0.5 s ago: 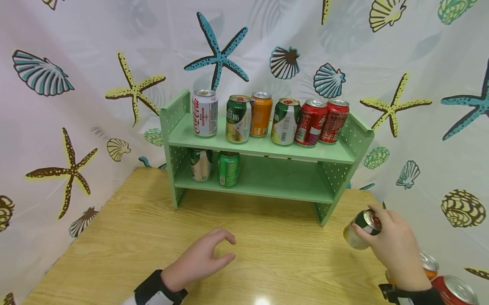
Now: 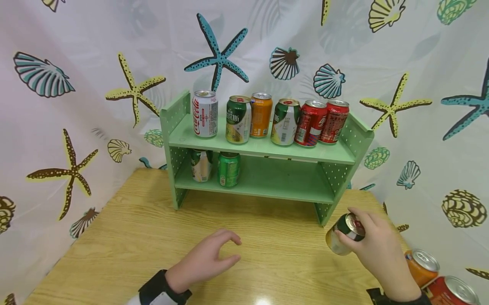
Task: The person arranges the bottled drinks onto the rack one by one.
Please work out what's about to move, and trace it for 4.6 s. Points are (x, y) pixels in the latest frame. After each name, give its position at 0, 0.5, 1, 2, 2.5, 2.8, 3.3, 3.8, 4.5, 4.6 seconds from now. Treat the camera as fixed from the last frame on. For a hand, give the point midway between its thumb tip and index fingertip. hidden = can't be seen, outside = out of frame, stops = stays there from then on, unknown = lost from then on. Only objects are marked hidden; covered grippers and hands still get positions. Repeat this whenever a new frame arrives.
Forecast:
green and gold drink can: (345, 234) (318, 239) (293, 243) (263, 258) (262, 259) (261, 261) (262, 262) (259, 256) (250, 235) (250, 230)
left hand: (244, 246) (255, 244) (264, 248) (270, 252) (271, 253) (271, 256) (270, 257) (268, 255) (260, 232) (260, 227)
right hand: (340, 218) (312, 223) (288, 228) (255, 247) (250, 250) (251, 252) (253, 251) (263, 248) (292, 240) (298, 240)

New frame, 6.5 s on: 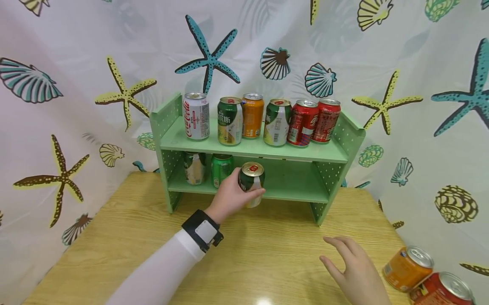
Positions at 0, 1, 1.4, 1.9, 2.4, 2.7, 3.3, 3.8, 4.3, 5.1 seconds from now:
green and gold drink can: (251, 183) (253, 175) stops
left hand: (259, 180) (258, 171) (258, 167) (258, 166) (256, 165) (256, 167) (254, 165) (252, 166) (254, 170) (261, 197)
right hand: (320, 244) (323, 245) (325, 244) (325, 244) (325, 245) (324, 246) (325, 248) (325, 249) (326, 250) (348, 240)

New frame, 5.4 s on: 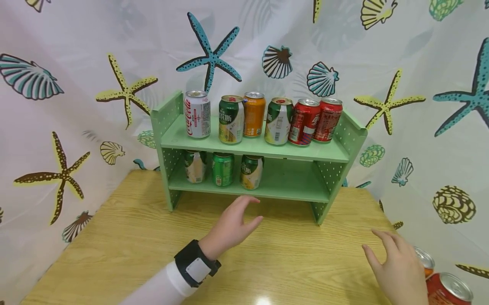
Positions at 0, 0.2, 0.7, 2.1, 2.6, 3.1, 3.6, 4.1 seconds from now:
orange soda can: (423, 265) (423, 265) (423, 265) (393, 270) (386, 266) (360, 262) (335, 270) (305, 277)
left hand: (262, 206) (264, 217) (264, 235) (260, 258) (259, 258) (260, 259) (267, 265) (270, 268)
right hand: (364, 236) (372, 236) (385, 236) (388, 244) (383, 244) (358, 239) (331, 248) (304, 256)

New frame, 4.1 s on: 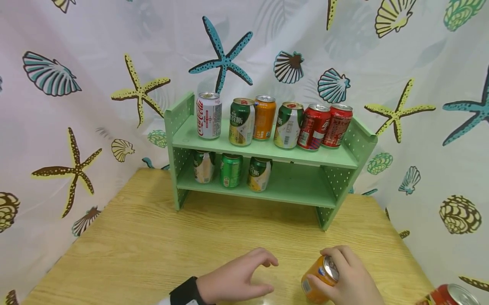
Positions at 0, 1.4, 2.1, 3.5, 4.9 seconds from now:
orange soda can: (321, 279) (273, 269) (272, 268) (270, 220) (285, 185)
left hand: (276, 271) (284, 268) (282, 264) (278, 223) (291, 189)
right hand: (311, 260) (262, 259) (262, 257) (298, 251) (299, 255)

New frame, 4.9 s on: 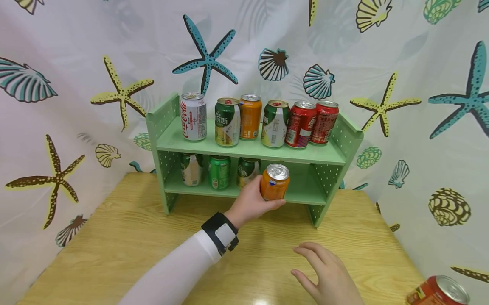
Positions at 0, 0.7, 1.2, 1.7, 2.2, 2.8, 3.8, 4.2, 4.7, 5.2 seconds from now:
left hand: (280, 188) (280, 186) (281, 184) (279, 182) (278, 179) (277, 179) (269, 193) (270, 209) (270, 227) (267, 242)

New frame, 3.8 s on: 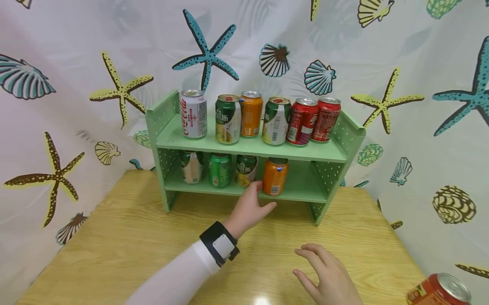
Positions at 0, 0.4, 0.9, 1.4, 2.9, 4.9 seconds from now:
left hand: (269, 190) (271, 207) (271, 224) (269, 240) (254, 238) (255, 245)
right hand: (291, 254) (288, 254) (287, 256) (289, 256) (385, 238) unknown

